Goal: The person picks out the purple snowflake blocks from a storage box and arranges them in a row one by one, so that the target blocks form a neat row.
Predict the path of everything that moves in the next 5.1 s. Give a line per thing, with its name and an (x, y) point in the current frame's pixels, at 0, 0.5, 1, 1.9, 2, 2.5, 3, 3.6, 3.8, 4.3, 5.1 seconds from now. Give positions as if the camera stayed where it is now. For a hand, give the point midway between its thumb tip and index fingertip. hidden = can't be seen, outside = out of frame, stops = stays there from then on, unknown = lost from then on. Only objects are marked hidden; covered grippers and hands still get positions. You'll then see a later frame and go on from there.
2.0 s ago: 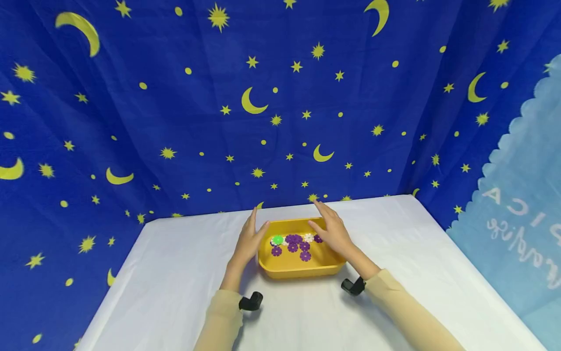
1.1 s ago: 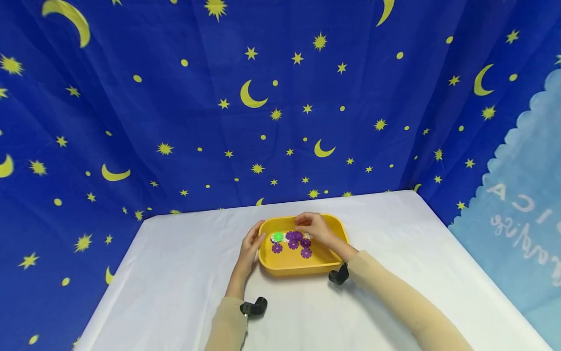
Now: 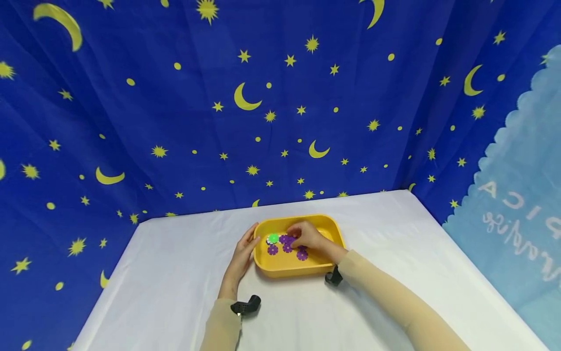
purple snowflake block: (288, 240) (287, 240) (288, 236) (309, 224) (312, 224) (332, 218) (346, 222) (346, 234) (346, 237) (347, 241) (347, 241)
right hand: (286, 239) (285, 239) (285, 235) (306, 223) (309, 222) (329, 216) (343, 220) (343, 233) (344, 236) (344, 240) (343, 221)

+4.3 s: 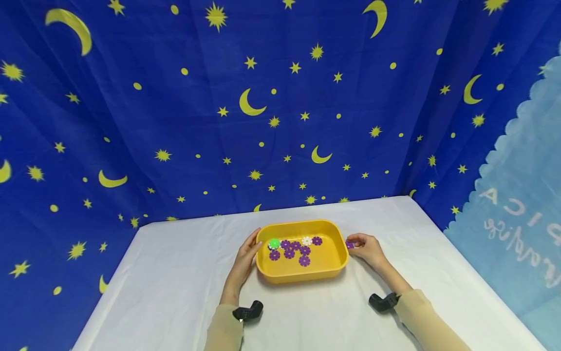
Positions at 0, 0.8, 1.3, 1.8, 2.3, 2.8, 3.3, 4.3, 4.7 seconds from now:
right hand: (346, 245) (346, 226) (323, 221) (303, 224) (288, 232) (284, 242) (282, 245) stops

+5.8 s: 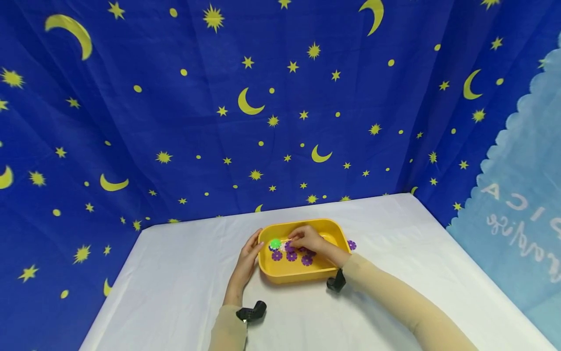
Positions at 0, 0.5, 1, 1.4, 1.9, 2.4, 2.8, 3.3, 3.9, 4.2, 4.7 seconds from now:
purple snowflake block: (290, 247) (296, 244) (315, 231) (330, 227) (347, 223) (358, 232) (359, 239) (361, 241) stops
right hand: (287, 242) (295, 239) (315, 229) (329, 223) (349, 220) (358, 228) (360, 236) (362, 240) (362, 233) (356, 223) (334, 216)

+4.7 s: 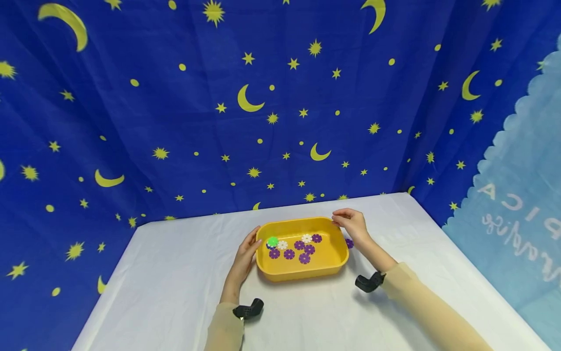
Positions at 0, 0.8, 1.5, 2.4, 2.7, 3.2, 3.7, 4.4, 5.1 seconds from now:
purple snowflake block: (316, 238) (316, 238) (317, 238) (314, 240) (311, 241) (309, 242) (308, 241) (307, 233) (324, 223)
right hand: (332, 215) (314, 225) (313, 234) (309, 241) (306, 241) (303, 240) (302, 241) (302, 232) (321, 222)

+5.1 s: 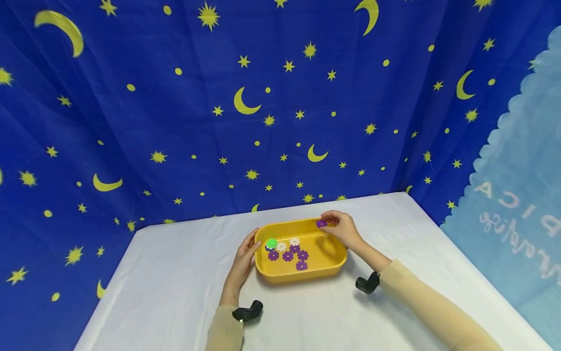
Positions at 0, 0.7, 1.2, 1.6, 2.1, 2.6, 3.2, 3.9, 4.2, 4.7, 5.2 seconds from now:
purple snowflake block: (322, 223) (344, 221) (356, 227) (359, 231) (366, 235) (368, 239) stops
right hand: (319, 223) (342, 221) (354, 226) (358, 231) (363, 235) (366, 239) (365, 237) (351, 225) (341, 224) (324, 228) (309, 235)

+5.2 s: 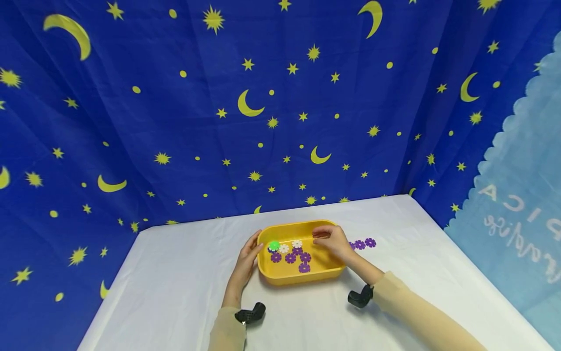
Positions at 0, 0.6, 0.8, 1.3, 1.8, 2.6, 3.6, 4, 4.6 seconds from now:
purple snowflake block: (305, 257) (305, 257) (305, 257) (305, 257) (303, 258) (302, 256) (308, 239) (321, 233) (340, 222)
right hand: (311, 236) (302, 249) (303, 253) (302, 258) (299, 259) (297, 257) (305, 239) (317, 233) (338, 222)

